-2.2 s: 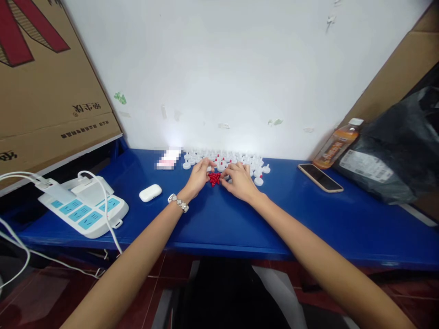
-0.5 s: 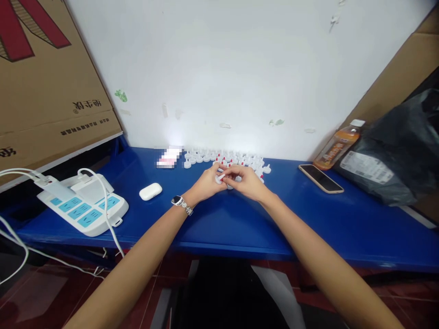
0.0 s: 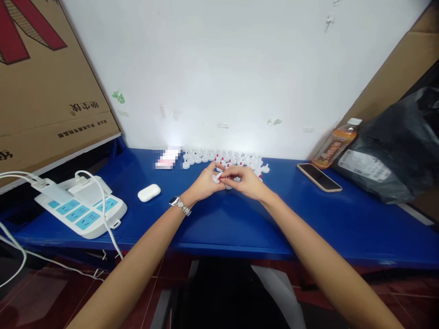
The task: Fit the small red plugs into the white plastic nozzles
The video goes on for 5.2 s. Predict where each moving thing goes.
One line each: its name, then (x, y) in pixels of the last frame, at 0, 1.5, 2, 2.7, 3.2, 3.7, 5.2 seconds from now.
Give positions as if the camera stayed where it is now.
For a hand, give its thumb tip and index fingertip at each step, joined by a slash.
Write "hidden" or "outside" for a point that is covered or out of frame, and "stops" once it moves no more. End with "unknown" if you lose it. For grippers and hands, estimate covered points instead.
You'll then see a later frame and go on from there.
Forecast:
white plastic nozzle: (217, 177) (216, 174) (220, 179) (224, 183) (225, 183) hidden hidden
white plastic nozzle: hidden hidden hidden hidden (205, 157) (210, 170) (216, 177)
left hand: (228, 187)/(225, 171) (226, 179)/(223, 167) (214, 175)/(218, 165) (204, 157)/(204, 154) (208, 159)/(207, 159) (213, 170)/(212, 177) (222, 180)/(222, 159)
right hand: (222, 181)/(219, 180) (222, 169)/(223, 176) (221, 175)/(222, 178) (224, 175)/(222, 173) (224, 174)/(222, 176) (218, 183)/(219, 183) (220, 173)/(219, 179)

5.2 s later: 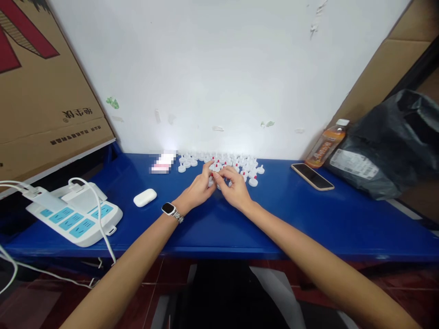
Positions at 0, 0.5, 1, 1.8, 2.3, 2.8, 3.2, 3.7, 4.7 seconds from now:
white plastic nozzle: (211, 180) (213, 190) (223, 185) hidden hidden (224, 185) (224, 185) (224, 185) hidden
white plastic nozzle: hidden hidden (192, 161) (201, 170) (205, 175) (208, 174) (214, 179) (212, 177) (217, 189)
small red plug: (213, 174) (214, 184) hidden hidden hidden hidden hidden hidden hidden
small red plug: hidden hidden hidden hidden (216, 182) (220, 168) (217, 171) (215, 170) (218, 183)
left hand: (218, 182)/(217, 162) (198, 174)/(203, 161) (193, 161)/(192, 158) (204, 164)/(203, 166) (211, 177)/(212, 172) (216, 177)/(217, 168) (218, 184)/(222, 176) (218, 182)/(218, 168) (198, 177)/(201, 172)
right hand: (215, 175)/(215, 181) (214, 186)/(213, 189) (218, 176)/(217, 172) (217, 180)/(216, 179) (216, 185)/(219, 185) (219, 170)/(220, 172) (218, 170)/(221, 175) (219, 169)/(218, 179) (220, 186)/(220, 186)

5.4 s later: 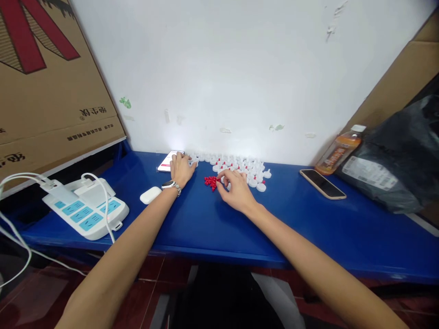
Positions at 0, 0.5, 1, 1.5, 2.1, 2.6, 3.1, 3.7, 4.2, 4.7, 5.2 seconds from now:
white plastic nozzle: (192, 161) (204, 164) (209, 171) (215, 178) (222, 182) (221, 182) (220, 183) (218, 183) (227, 187) (229, 187) (232, 185)
small red plug: hidden hidden (214, 187) (226, 171) (223, 172) (225, 174) (224, 174) (221, 176) (226, 179) (230, 181) (232, 177)
left hand: (196, 162)/(193, 161) (205, 162)/(206, 163) (211, 175)/(213, 179) (223, 182)/(221, 179) (228, 187)/(225, 185) (227, 187)/(226, 177) (226, 187)/(225, 176) (226, 187)/(225, 174) (222, 198)/(216, 195) (217, 187)/(217, 187) (208, 179)/(206, 180)
right hand: (220, 183)/(218, 182) (221, 186)/(219, 185) (214, 191)/(215, 191) (226, 171)/(227, 174) (225, 171)/(224, 175) (228, 169)/(228, 181) (226, 170)/(231, 182) (221, 176)/(225, 177) (230, 185)/(228, 185) (231, 183)/(228, 183) (230, 178)/(229, 176)

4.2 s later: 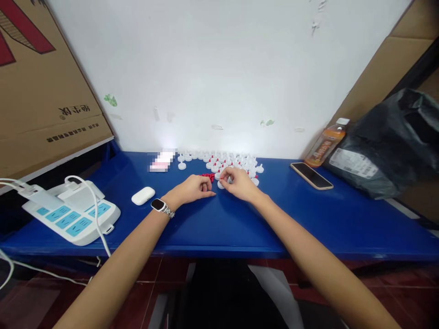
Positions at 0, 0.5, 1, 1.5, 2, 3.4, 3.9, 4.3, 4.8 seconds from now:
white plastic nozzle: (182, 165) (182, 165) (182, 165) (181, 165) (188, 171) (200, 173) (208, 183) stops
left hand: (216, 195)/(210, 192) (211, 184)/(211, 184) (201, 177)/(199, 178) (186, 167)/(182, 164) (194, 170)/(193, 169) (207, 175)/(208, 166) (213, 184)/(209, 188) stops
right hand: (223, 182)/(221, 182) (225, 180)/(222, 180) (223, 174)/(222, 173) (211, 178)/(211, 184) (219, 177)/(220, 183) (218, 176)/(219, 176) (214, 172)/(214, 174) (212, 176)/(213, 177) (213, 171)/(218, 182)

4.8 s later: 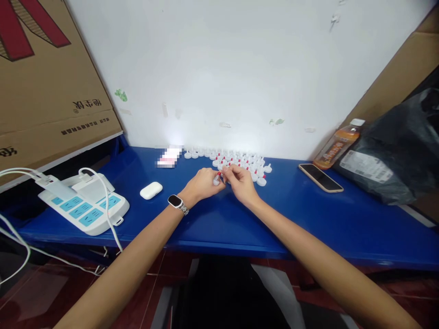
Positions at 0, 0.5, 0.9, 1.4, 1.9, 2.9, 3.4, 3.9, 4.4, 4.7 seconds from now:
white plastic nozzle: (217, 180) (223, 182) (232, 182) stops
white plastic nozzle: (188, 154) (188, 154) (192, 152) (195, 150) (206, 163) (208, 167) (209, 169) (212, 170) (216, 173) (217, 175)
small red plug: (220, 174) (226, 177) (229, 176) (232, 176) hidden hidden hidden hidden hidden hidden
small red plug: hidden hidden hidden hidden hidden hidden hidden (218, 178) (224, 170) (226, 169)
left hand: (223, 181)/(218, 186) (210, 181)/(213, 177) (196, 161)/(196, 159) (198, 152)/(197, 151) (208, 158)/(205, 160) (219, 168)/(220, 173) (217, 171)/(217, 169) (218, 172)/(217, 172) (221, 179)/(221, 178) (222, 182)/(224, 178)
right hand: (222, 168)/(226, 180) (227, 178)/(228, 180) (232, 177)/(229, 175) (231, 181)/(229, 179) (225, 176)/(225, 173) (224, 174)/(219, 172) (221, 179)/(221, 177) (220, 179)/(220, 179) (224, 171)/(223, 171) (225, 172)/(227, 172)

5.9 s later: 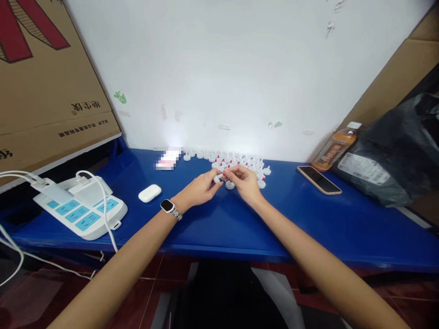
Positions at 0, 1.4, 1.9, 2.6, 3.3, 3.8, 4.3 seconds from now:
white plastic nozzle: (218, 177) (224, 186) stops
white plastic nozzle: (193, 153) hidden hidden (205, 167) (204, 166) (207, 170) (219, 179)
small red plug: hidden hidden hidden hidden (215, 177) (221, 166) (222, 166)
left hand: (223, 184)/(223, 181) (197, 162)/(199, 159) (202, 153)/(204, 153) (206, 163)/(205, 162) (205, 160)/(203, 161) (218, 171)/(218, 165) (224, 182)/(222, 158)
right hand: (225, 171)/(225, 174) (227, 183)/(223, 184) (228, 175)/(227, 177) (223, 178)/(223, 180) (217, 176)/(218, 179) (220, 168)/(220, 166) (223, 165)/(223, 166)

